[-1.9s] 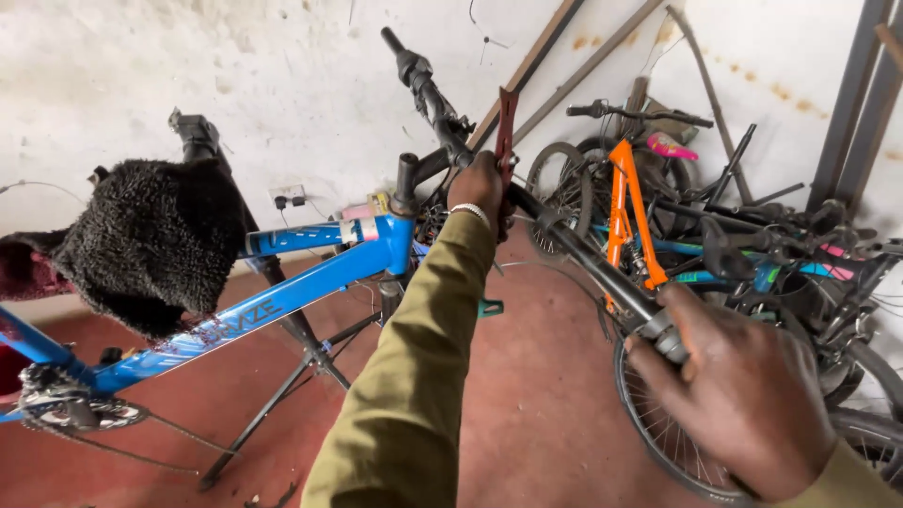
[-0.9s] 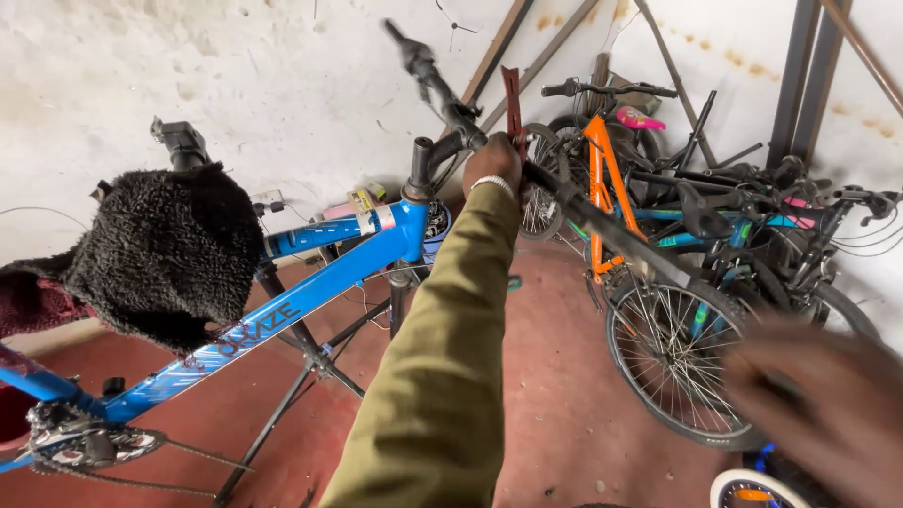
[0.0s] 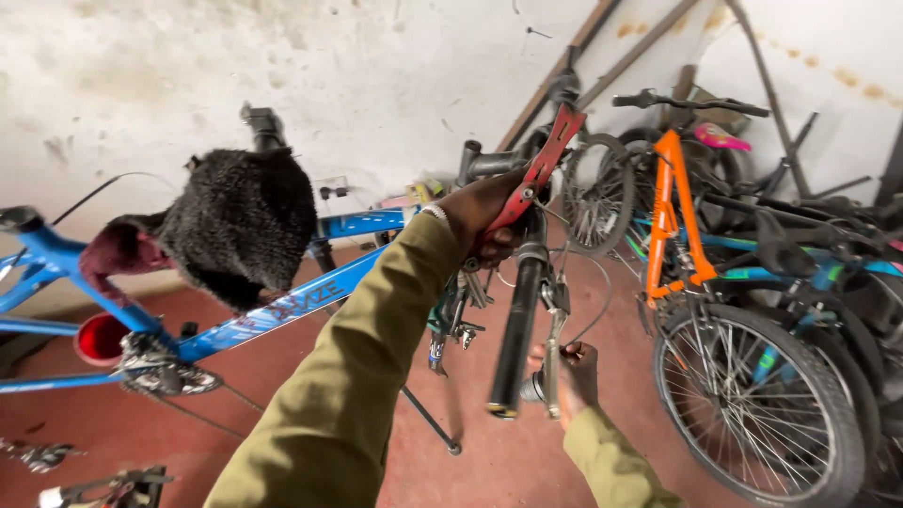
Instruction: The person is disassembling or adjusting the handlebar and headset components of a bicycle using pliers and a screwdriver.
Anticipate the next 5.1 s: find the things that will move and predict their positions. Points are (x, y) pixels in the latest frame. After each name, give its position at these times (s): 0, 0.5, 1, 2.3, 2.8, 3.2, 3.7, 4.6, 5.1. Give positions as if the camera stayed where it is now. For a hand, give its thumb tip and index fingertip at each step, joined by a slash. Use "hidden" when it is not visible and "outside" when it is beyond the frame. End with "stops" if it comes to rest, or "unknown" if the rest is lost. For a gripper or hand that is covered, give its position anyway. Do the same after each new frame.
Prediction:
black bicycle handlebar: (540, 155) (501, 180) (497, 170) (474, 159) (439, 169) (431, 171) (432, 175) (429, 160) (422, 166)
black twist shifter with cable: (539, 385) (408, 379) stops
red folding hex key set: (538, 172) (392, 233) (345, 266) (400, 162) (378, 121) (384, 132) (408, 134) (401, 152) (397, 155)
teal T-handle hex wrench: (442, 313) (336, 354) (229, 352) (453, 266) (361, 258) (350, 258) (348, 261) (374, 260) (371, 259)
left hand: (544, 159)/(523, 216) (414, 266)/(432, 246) (338, 258)/(308, 278) (298, 91)/(370, 119) (417, 133)/(415, 171) (436, 171)/(444, 143) (432, 183)/(434, 179) (384, 117)/(398, 128) (386, 121)/(409, 133)
right hand: (547, 346)/(573, 351) (519, 372)/(514, 372) (613, 268)/(628, 274) (434, 170)/(427, 139) (383, 126)/(378, 89) (383, 145)/(351, 103) (386, 139)/(377, 120) (424, 99)/(414, 100) (399, 106)/(404, 99)

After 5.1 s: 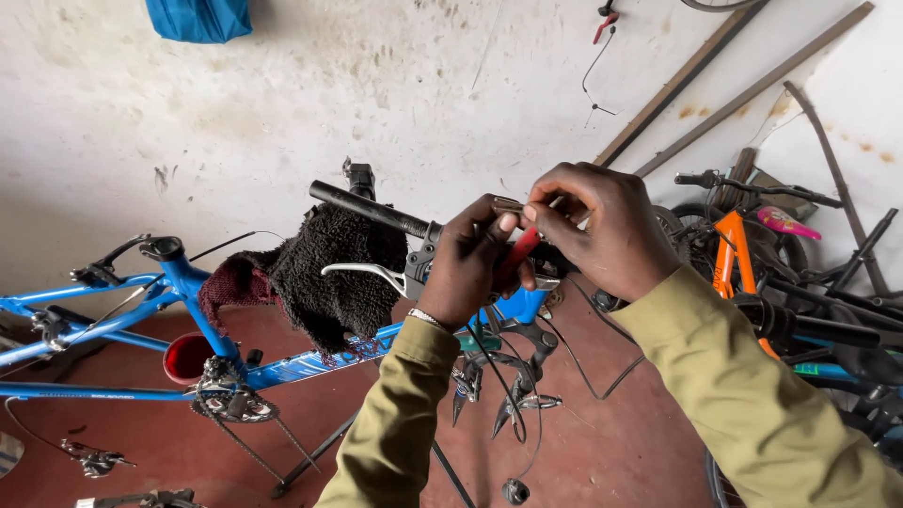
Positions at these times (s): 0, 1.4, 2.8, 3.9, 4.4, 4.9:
black bicycle handlebar: (539, 258) (540, 250) (520, 216) (556, 205) (550, 204) (558, 215)
black twist shifter with cable: (758, 316) (758, 316) (435, 286) (485, 289) (476, 285) (492, 297)
red folding hex key set: (519, 247) (893, 392) (509, 423) (543, 363) (529, 359) (526, 370)
teal T-handle hex wrench: (480, 340) (464, 311) hidden (391, 411) (387, 407) (395, 416)
left hand: (512, 215)/(529, 226) (472, 161)/(492, 190) (437, 320)/(438, 289) (452, 328)/(434, 265) (446, 325)/(427, 265) (452, 334)/(439, 268)
right hand: (530, 205)/(537, 200) (796, 298)/(763, 303) (519, 348)/(506, 336) (482, 294)/(475, 314) (474, 286)/(462, 307) (471, 282)/(466, 308)

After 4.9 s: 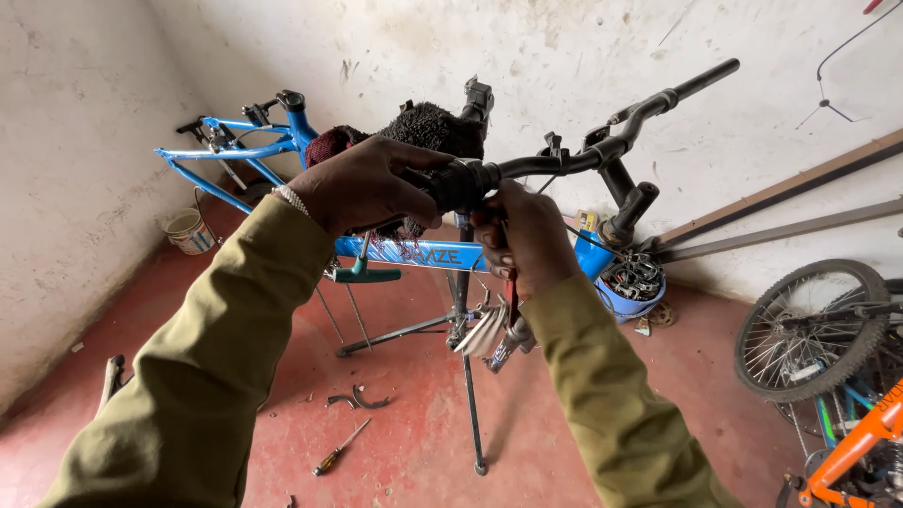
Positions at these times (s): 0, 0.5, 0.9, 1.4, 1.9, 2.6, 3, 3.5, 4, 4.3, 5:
black bicycle handlebar: (604, 152) (609, 154) (605, 154) (590, 153) (579, 143) (575, 145) (583, 151) (581, 155) (596, 155) stops
red folding hex key set: (508, 303) (534, 319) (526, 298) (500, 296) (498, 309) (494, 295) (505, 316) (494, 290) (540, 310) (535, 291) (532, 289)
teal T-handle hex wrench: (363, 274) (361, 284) (354, 289) (360, 291) (361, 282) (352, 286) (355, 293) (352, 300) (350, 286) (357, 285) (363, 283)
right hand: (489, 196)/(474, 220) (480, 207)/(490, 235) (482, 221)/(501, 210) (486, 237)/(475, 256) (522, 218)/(480, 227) (480, 231)/(467, 247) (473, 233)/(465, 269) (455, 236)/(470, 234) (505, 223)/(493, 251) (489, 212)/(474, 234) (489, 202)/(474, 232)

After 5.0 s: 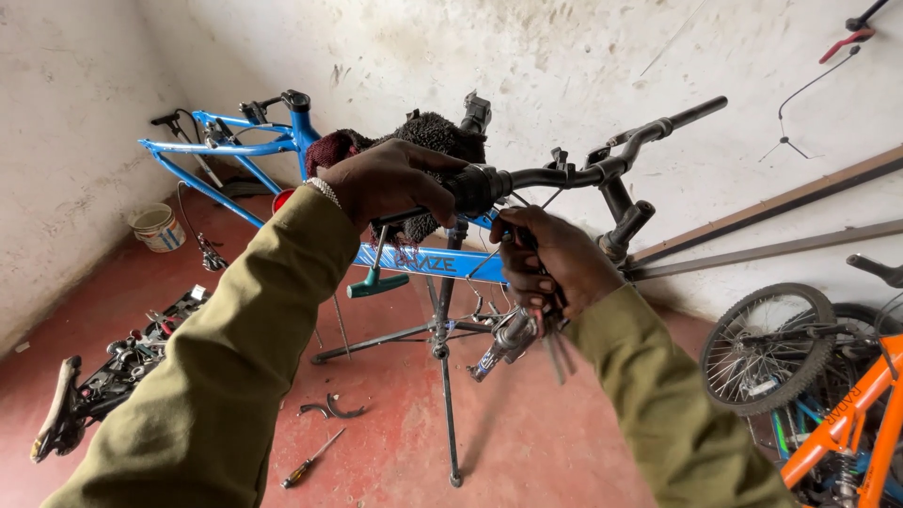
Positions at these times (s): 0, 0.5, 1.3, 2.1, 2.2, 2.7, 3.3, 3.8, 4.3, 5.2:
black bicycle handlebar: (610, 169) (609, 172) (604, 174) (602, 176) (599, 174) (598, 169) (598, 170) (581, 174) (569, 187) (587, 199)
black twist shifter with cable: (474, 190) (472, 194) (465, 202) (465, 201) (462, 200) (459, 195) (464, 199) (450, 226) (459, 278) (705, 444)
red folding hex key set: (543, 296) hidden hidden (518, 310) (513, 320) (515, 297) (522, 275) (543, 307) (578, 295) (570, 229)
teal T-handle hex wrench: (375, 285) (367, 292) (373, 296) (372, 300) (372, 300) (378, 300) (379, 302) (399, 327) (428, 374) (504, 498)
left hand: (458, 217)/(474, 164) (460, 223)/(471, 174) (467, 225)/(477, 175) (467, 225)/(478, 173) (468, 223)/(476, 172) (473, 223)/(476, 174) (473, 231)/(473, 180) (482, 265)/(472, 214) (499, 318)/(486, 249) (618, 307)/(558, 228)
right hand: (504, 212)/(489, 240) (489, 233)/(508, 235) (485, 240)/(520, 233) (495, 236)/(472, 243) (490, 234)/(474, 242) (504, 232)/(486, 229) (486, 254)/(511, 213) (551, 256)/(519, 261) (541, 290)/(562, 283) (572, 252)/(589, 218)

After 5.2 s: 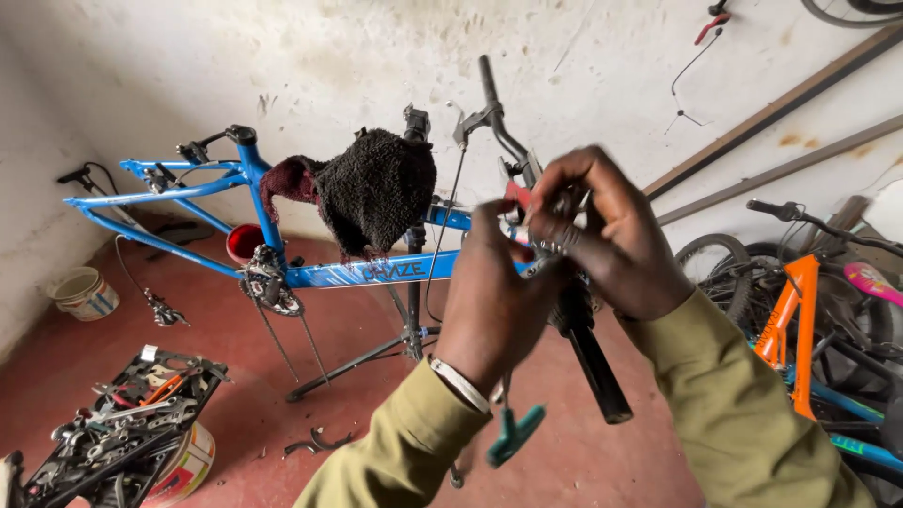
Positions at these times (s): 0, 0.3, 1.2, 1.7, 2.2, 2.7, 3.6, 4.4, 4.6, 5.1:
black bicycle handlebar: (533, 176) (552, 189) (552, 189) (552, 189) (552, 189) (551, 206) (546, 206) (538, 199) (548, 206) (575, 219)
black twist shifter with cable: (570, 305) (570, 305) (570, 305) (570, 305) (570, 305) (630, 337) (694, 361) outside outside (679, 484)
red folding hex key set: (525, 202) (577, 214) (495, 167) (560, 210) (559, 119) (571, 222) (566, 220) (557, 202) (553, 204) (591, 232)
teal T-handle hex wrench: (514, 435) (581, 383) (634, 342) (634, 315) (612, 273) (469, 261) (479, 261) hidden hidden hidden
left hand: (574, 257)/(513, 205) (595, 218)/(580, 205) (448, 144)/(451, 169) (525, 200)/(558, 160) (548, 109)/(566, 162) (599, 236)/(585, 229) (590, 227)/(585, 220) (572, 209)/(567, 198) (583, 208)/(574, 206) (634, 236)/(606, 240)
right hand: (531, 218)/(538, 189) (610, 219)/(588, 183) (706, 340)/(577, 287) (653, 276)/(614, 279) (677, 237)/(634, 264) (585, 304)/(580, 319) (655, 383)/(673, 363) outside/(767, 500) outside/(745, 503) (606, 466)/(627, 450)

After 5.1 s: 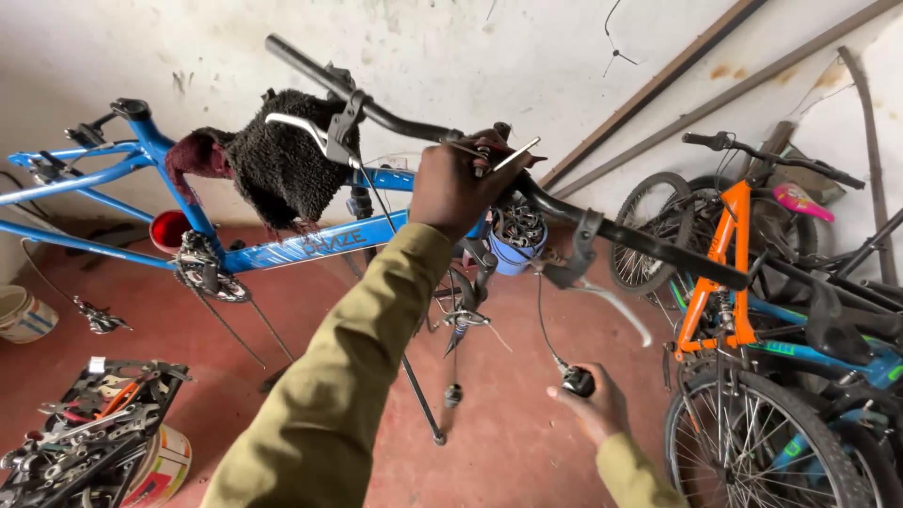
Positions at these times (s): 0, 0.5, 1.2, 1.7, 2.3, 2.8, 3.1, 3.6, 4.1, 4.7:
black bicycle handlebar: (487, 152) (494, 155) (482, 153) (482, 153) (482, 153) (483, 155) (506, 160) (512, 158) (525, 156) (524, 160)
black twist shifter with cable: (577, 381) (545, 380) (425, 292) stops
red folding hex key set: (491, 158) (493, 140) (383, 301) (387, 298) (297, 269) (338, 240) (387, 284) (397, 282) (402, 306) hidden
teal T-handle hex wrench: hidden (436, 268) (406, 384) (436, 363) (529, 335) (455, 215) (462, 209) (502, 227) (522, 244) (555, 264)
left hand: (531, 156)/(509, 166) (519, 134)/(487, 159) (382, 282)/(404, 289) (411, 295)/(411, 270) (291, 231)/(300, 267) (354, 198)/(337, 236) (419, 260)/(410, 217) (452, 272)/(457, 226) (410, 216)/(467, 216) (467, 215)/(494, 182)
right hand: (552, 391)/(571, 375) (526, 396)/(556, 392) (488, 362)/(486, 367) (493, 338)/(430, 353) (535, 299)/(529, 277) (444, 222)/(443, 229) (452, 216)/(450, 223) (485, 223)/(474, 251) (506, 243)/(477, 269) (525, 360)/(506, 386)

